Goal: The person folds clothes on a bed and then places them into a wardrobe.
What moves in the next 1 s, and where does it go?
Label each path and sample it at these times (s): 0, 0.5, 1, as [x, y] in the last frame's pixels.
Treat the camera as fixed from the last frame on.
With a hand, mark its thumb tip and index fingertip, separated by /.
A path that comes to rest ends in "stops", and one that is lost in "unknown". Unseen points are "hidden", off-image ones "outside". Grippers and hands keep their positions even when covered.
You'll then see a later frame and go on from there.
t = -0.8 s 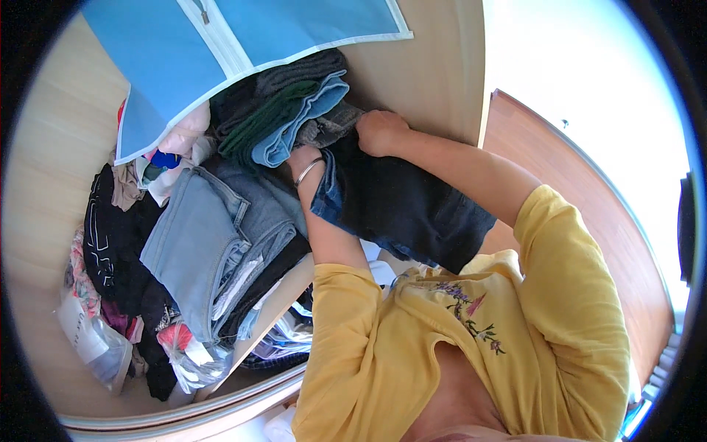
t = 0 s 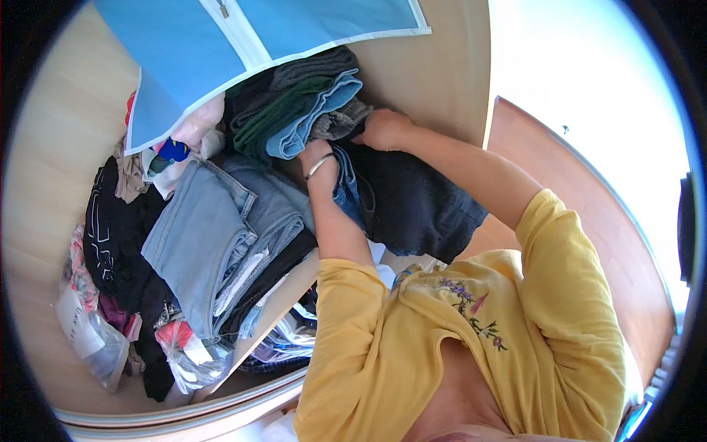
left hand: [321, 138]/[319, 130] [295, 97]/[286, 81] [268, 122]/[279, 99]

